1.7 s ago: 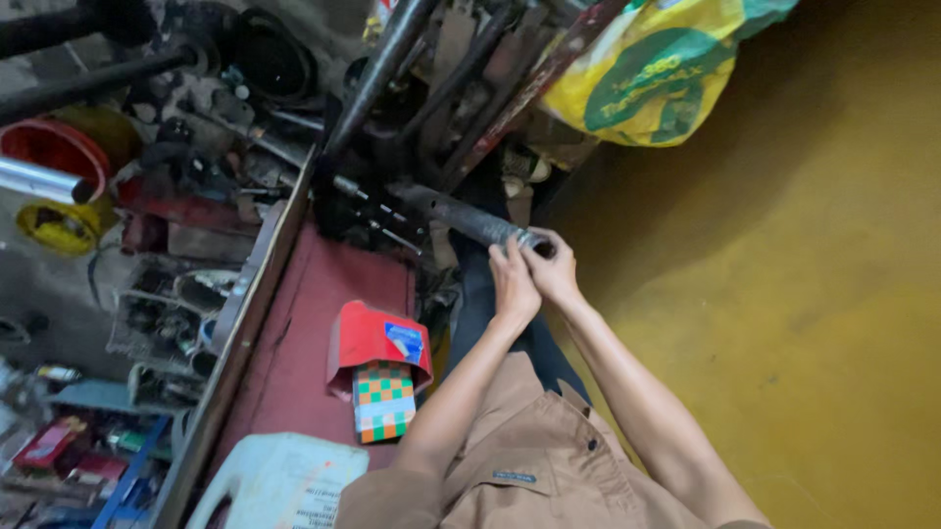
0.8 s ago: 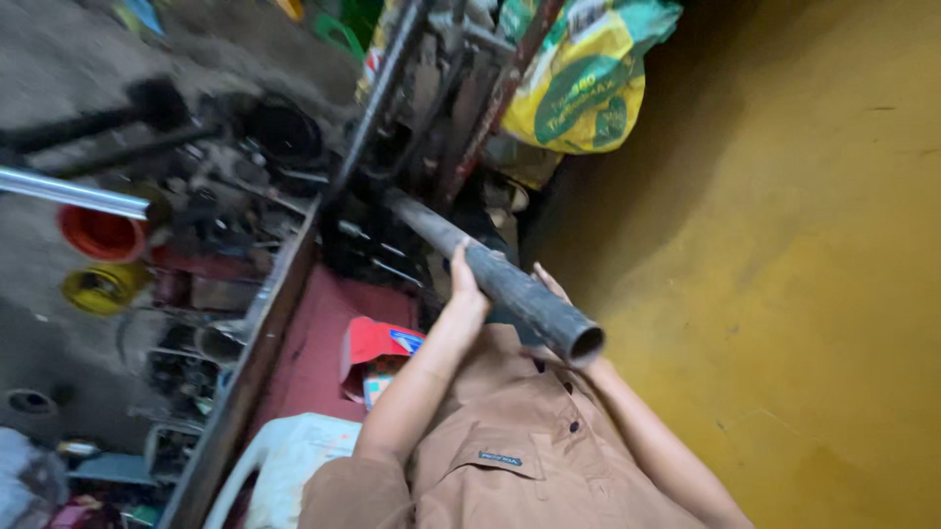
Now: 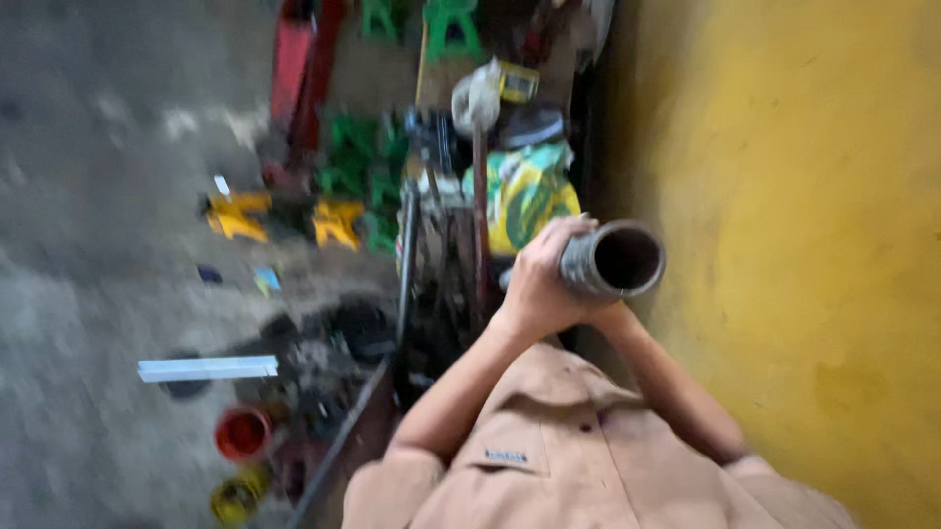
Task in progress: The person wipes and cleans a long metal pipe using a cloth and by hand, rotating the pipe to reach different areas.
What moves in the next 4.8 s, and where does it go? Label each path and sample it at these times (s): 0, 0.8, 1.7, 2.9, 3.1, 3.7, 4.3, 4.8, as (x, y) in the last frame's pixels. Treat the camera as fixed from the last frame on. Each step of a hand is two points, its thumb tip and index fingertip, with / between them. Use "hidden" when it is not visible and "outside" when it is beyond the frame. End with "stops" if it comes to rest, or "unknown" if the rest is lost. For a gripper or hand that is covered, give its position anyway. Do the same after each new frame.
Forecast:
long dark metal pipe: (588, 263) (547, 298) (602, 317) (593, 305) (592, 303) (575, 297) stops
small gray-green cloth: hidden hidden (529, 241) (497, 225) (520, 250) (530, 261) (554, 277) (528, 263)
left hand: (625, 291)/(596, 217) (467, 249)/(482, 207) (536, 245)/(543, 222) (514, 228)/(503, 207) (539, 252)/(531, 232) (537, 270)/(533, 246) (547, 282)/(566, 265) (534, 272)/(538, 255)
right hand: (569, 272)/(573, 232) (571, 344)/(561, 304) (583, 294)/(560, 308) (563, 312)/(552, 301) (562, 304)/(553, 295) (555, 312)/(558, 273) (554, 313)/(556, 272) (553, 314)/(556, 279)

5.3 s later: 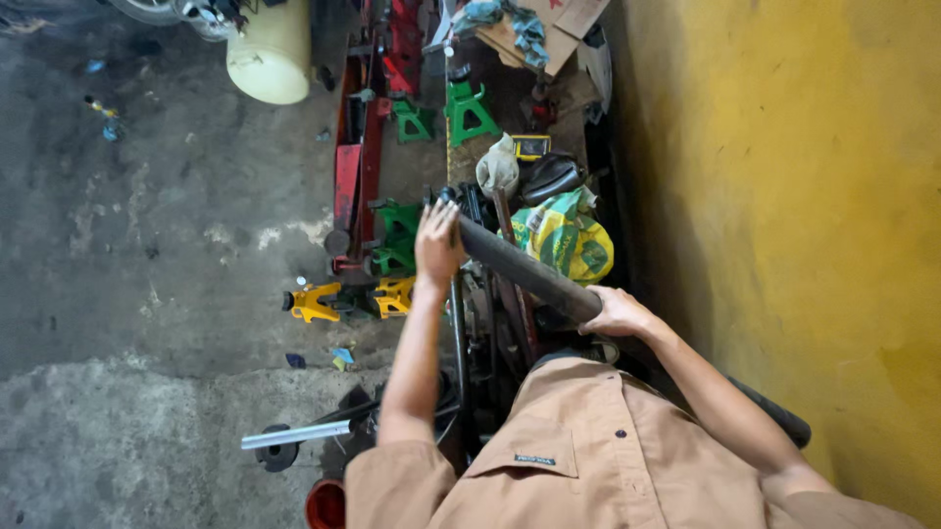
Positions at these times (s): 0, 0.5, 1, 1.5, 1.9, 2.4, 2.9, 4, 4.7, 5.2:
small gray-green cloth: (448, 210) (465, 221) (480, 231) (493, 239) (492, 245) (476, 229) (455, 224) (466, 225) (487, 245) hidden
left hand: (455, 223)/(457, 204) (523, 261)/(522, 261) (526, 280)/(519, 280) (501, 263)/(501, 252) (494, 240)/(496, 227) (473, 229)/(467, 218) (467, 230)/(467, 228) (482, 224)/(487, 221) (502, 238)/(494, 239) (440, 201)/(472, 193)

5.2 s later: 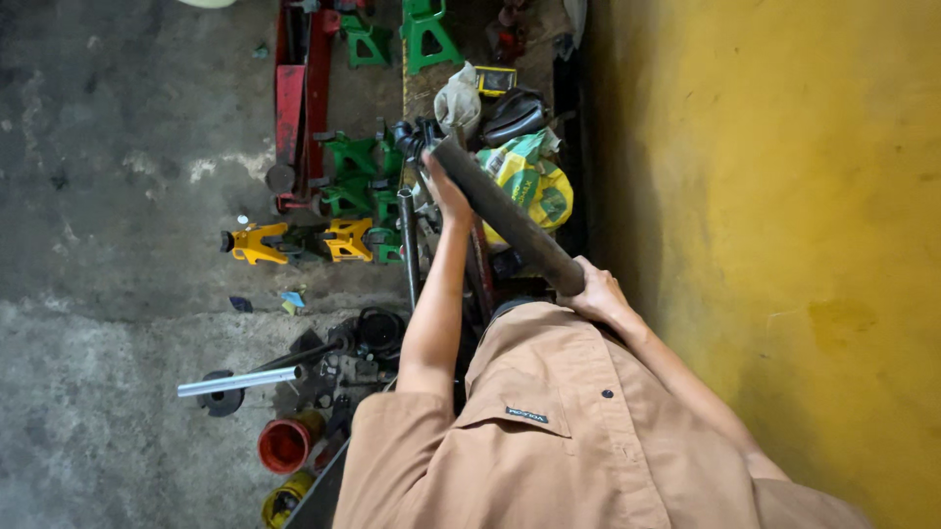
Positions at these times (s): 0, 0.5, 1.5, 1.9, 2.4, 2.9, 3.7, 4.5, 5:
long dark metal pipe: (573, 281) (568, 284) (571, 302) (567, 294) (563, 284) (568, 294) (522, 265) (478, 258) (478, 266)
small gray-green cloth: hidden hidden (415, 199) (472, 200) (589, 273) (566, 279) (534, 252) (513, 233) (534, 248)
left hand: (425, 161)/(459, 155) (374, 198)/(443, 161) (348, 174)/(398, 178) (471, 205)/(475, 184) (591, 278)/(594, 267) (558, 292)/(556, 269) (483, 229)/(504, 233) (474, 268)/(447, 233) (465, 284)/(441, 244)
right hand: (556, 297)/(567, 269) (553, 299)/(562, 273) (560, 321)/(566, 287) (552, 308)/(560, 278) (552, 309)/(564, 285) (559, 314)/(583, 270) (530, 276)/(534, 237) (529, 262)/(522, 245) (539, 252)/(530, 237)

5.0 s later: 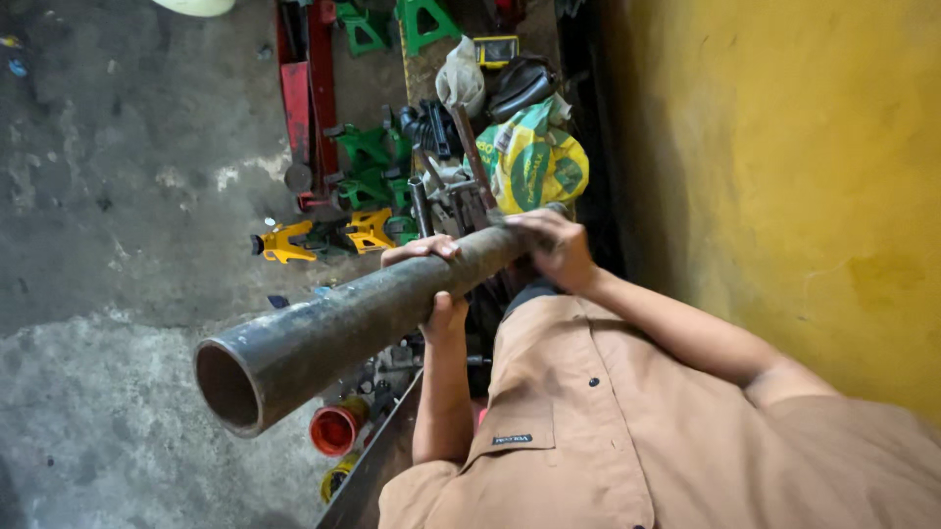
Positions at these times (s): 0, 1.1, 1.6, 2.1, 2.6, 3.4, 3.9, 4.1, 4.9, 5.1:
long dark metal pipe: (463, 264) (457, 258) (450, 260) (454, 288) (430, 312) (430, 280) (399, 292) (404, 284) (390, 301) (407, 297)
small gray-green cloth: (522, 231) (590, 192) (543, 228) (522, 260) (553, 253) (588, 214) (476, 250) (547, 233) (532, 285) (488, 285)
left hand: (446, 294)/(417, 253) (414, 292)/(399, 244) (441, 280)/(408, 236) (471, 345)/(473, 263) (380, 352)/(435, 319) (383, 302)/(390, 281) (383, 295)/(381, 276) (386, 302)/(377, 278) (392, 318)/(374, 277) (417, 310)/(405, 271)
right hand: (528, 233)/(515, 220) (602, 198)/(590, 185) (540, 231)/(534, 220) (520, 251)/(513, 244) (556, 247)/(547, 246) (579, 212)/(575, 202) (468, 252)/(461, 244) (540, 234)/(526, 225) (514, 298)/(520, 267) (487, 287)/(481, 272)

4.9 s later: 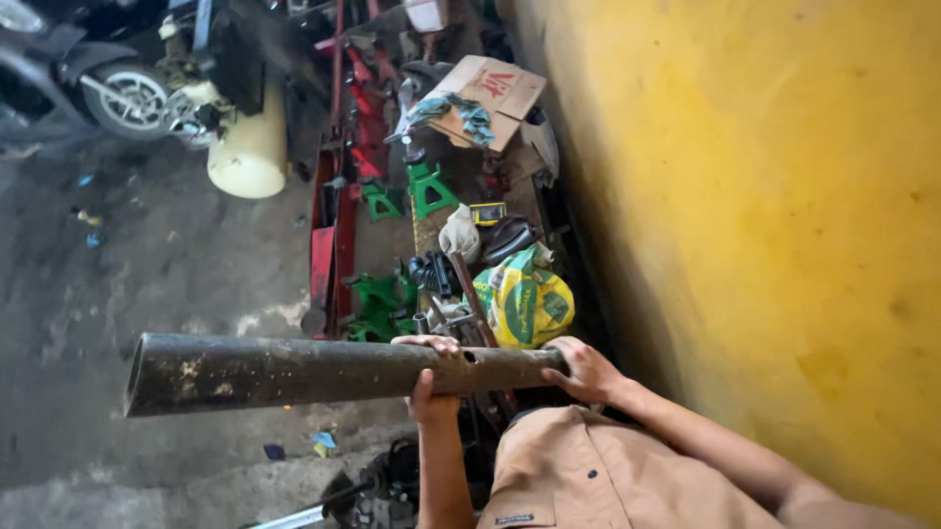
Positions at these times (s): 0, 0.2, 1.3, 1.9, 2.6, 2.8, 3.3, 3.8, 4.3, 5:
long dark metal pipe: (426, 369) (441, 365) (442, 352) (413, 353) (429, 345) (437, 338) (421, 343) (423, 325) (416, 322) (440, 277)
small gray-green cloth: (556, 359) (515, 357) (600, 307) (588, 307) (574, 313) (514, 310) (512, 305) (539, 291) (588, 289) (535, 275)
left hand: (430, 376)/(415, 341) (452, 370)/(441, 338) (413, 356)/(419, 333) (376, 384)/(379, 334) (429, 358)/(414, 317) (439, 352)/(417, 314) (426, 350)/(408, 316) (427, 331)/(411, 292) (388, 354)/(404, 291) (410, 262)/(426, 255)
right hand: (540, 371)/(544, 343) (514, 356)/(507, 346) (584, 321)/(596, 289) (571, 311)/(572, 282) (572, 303)/(560, 287) (527, 312)/(514, 294) (506, 305)/(495, 292) (538, 291)/(523, 280) (593, 289)/(579, 281) (555, 278)/(543, 264)

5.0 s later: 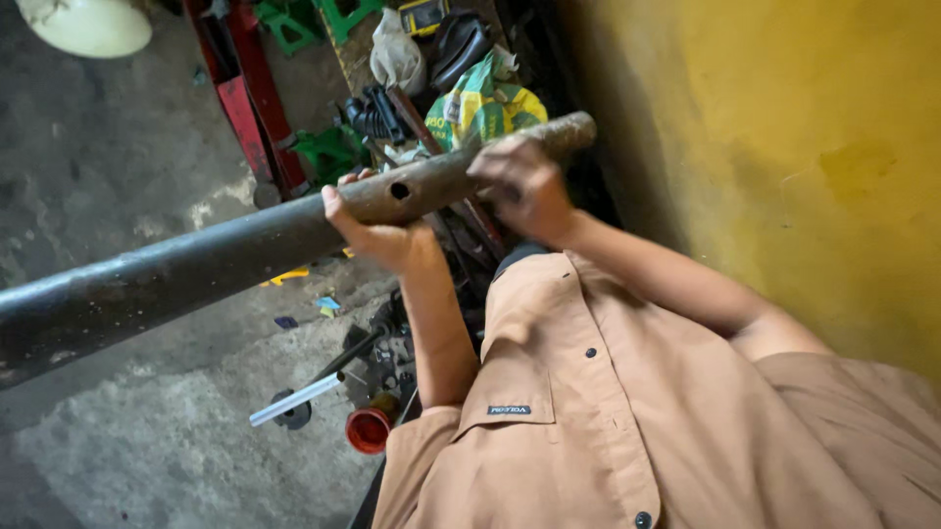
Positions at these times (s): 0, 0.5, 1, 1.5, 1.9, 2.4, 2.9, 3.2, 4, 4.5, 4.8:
long dark metal pipe: (368, 203) (368, 206) (370, 211) (403, 229) (427, 238) (403, 261) (383, 222) (384, 248) (393, 258) (381, 263) (395, 253)
small gray-green cloth: (488, 173) (518, 179) (576, 103) (593, 165) (546, 198) (538, 193) (529, 188) (522, 184) (504, 187) (486, 189) (521, 186)
left hand: (320, 197)/(341, 178) (316, 200)/(342, 186) (315, 205)/(338, 191) (386, 243)/(359, 201) (451, 272)/(425, 222) (415, 350)/(431, 275) (433, 254)/(372, 211) (359, 278)/(340, 236) (407, 293)/(363, 249) (394, 294)/(353, 249) (403, 284)/(364, 241)
right hand: (512, 172)/(495, 159) (536, 186)/(536, 177) (574, 125)/(566, 116) (600, 157)/(592, 155) (542, 198)/(532, 198) (506, 293)/(479, 241) (487, 241)/(485, 203) (532, 210)/(516, 174) (538, 194)/(506, 186) (505, 183)/(487, 181) (537, 185)/(521, 182)

